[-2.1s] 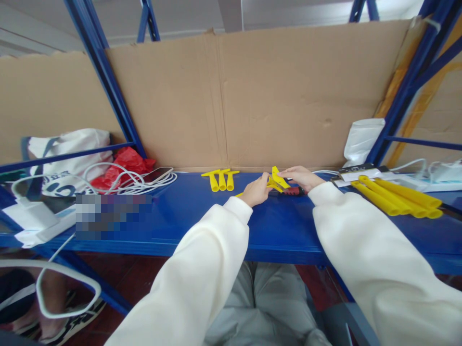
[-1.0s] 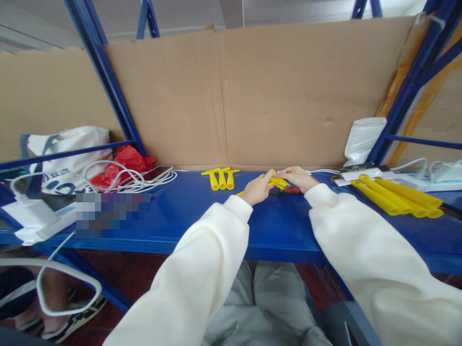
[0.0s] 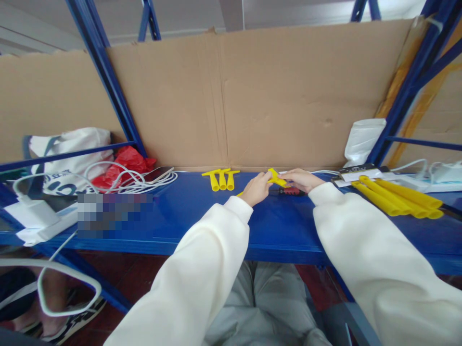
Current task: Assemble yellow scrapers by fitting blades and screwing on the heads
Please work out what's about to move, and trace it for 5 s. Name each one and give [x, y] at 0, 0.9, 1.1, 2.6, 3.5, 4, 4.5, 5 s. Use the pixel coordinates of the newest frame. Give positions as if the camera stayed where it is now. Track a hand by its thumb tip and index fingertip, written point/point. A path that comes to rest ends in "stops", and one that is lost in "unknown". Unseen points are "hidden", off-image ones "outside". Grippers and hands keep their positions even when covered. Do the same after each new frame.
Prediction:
right hand: [274, 178]/[276, 178] [308, 171]/[304, 172] [313, 175]/[308, 174] [306, 185]/[304, 186] [276, 178]/[278, 180] stops

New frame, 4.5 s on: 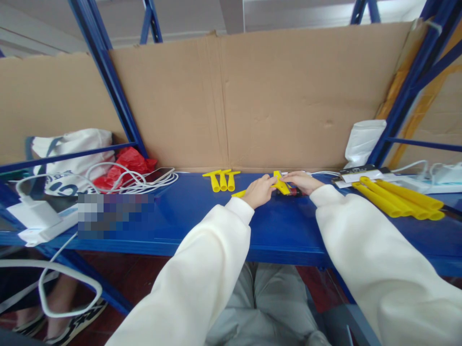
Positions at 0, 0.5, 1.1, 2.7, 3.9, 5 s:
yellow T-shaped scraper: [276, 185] [277, 184] [275, 183] [272, 188] [272, 187] [262, 185]
left hand: [273, 188]/[276, 185] [274, 188]/[277, 177] [268, 188]/[273, 176] [267, 192]/[273, 186] [268, 191]/[275, 182] [271, 183]/[271, 182]

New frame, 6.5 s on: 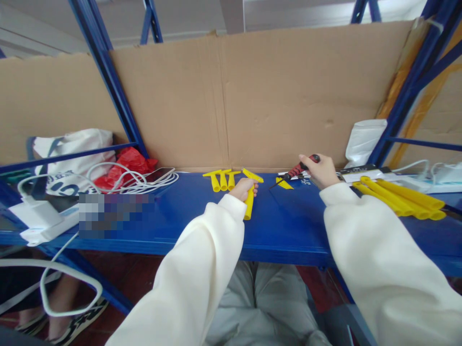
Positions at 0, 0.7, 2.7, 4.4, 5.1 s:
right hand: [298, 155]/[307, 165] [306, 149]/[308, 158] [312, 148]/[310, 155] [305, 150]/[310, 157] [307, 147]/[309, 155]

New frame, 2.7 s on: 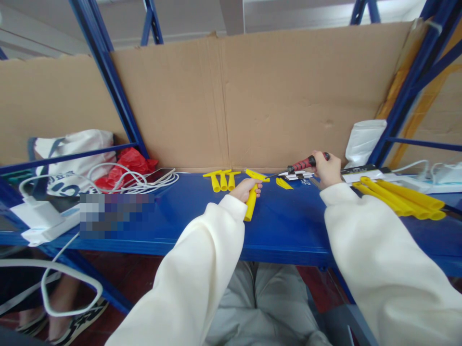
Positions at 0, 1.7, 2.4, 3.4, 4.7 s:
red and black screwdriver: [300, 165] [295, 166] [291, 165] stops

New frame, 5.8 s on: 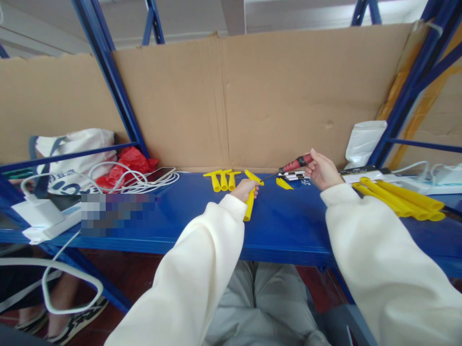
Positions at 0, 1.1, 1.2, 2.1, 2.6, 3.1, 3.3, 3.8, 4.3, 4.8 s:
right hand: [308, 147]/[309, 157] [309, 145]/[311, 159] [310, 146]/[312, 160] [302, 154]/[310, 161] [301, 154]/[310, 161] [299, 157]/[304, 160] [299, 157]/[307, 161] [301, 153]/[311, 160] [302, 152]/[313, 160] [303, 150]/[314, 158]

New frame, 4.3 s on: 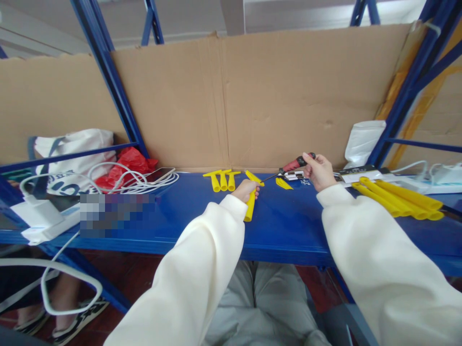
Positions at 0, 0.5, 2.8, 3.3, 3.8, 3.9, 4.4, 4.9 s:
yellow T-shaped scraper: [253, 192] [253, 192] [257, 183] [258, 183] [267, 183] [267, 183] [271, 182] [271, 182]
red and black screwdriver: [292, 165] [295, 170] [273, 190] stops
left hand: [260, 184]/[261, 184] [261, 183]/[261, 183] [264, 186]/[266, 177] [260, 187]/[266, 178] [266, 188]/[274, 181] [267, 188]/[275, 181] [269, 188]/[279, 182] [269, 189]/[280, 183]

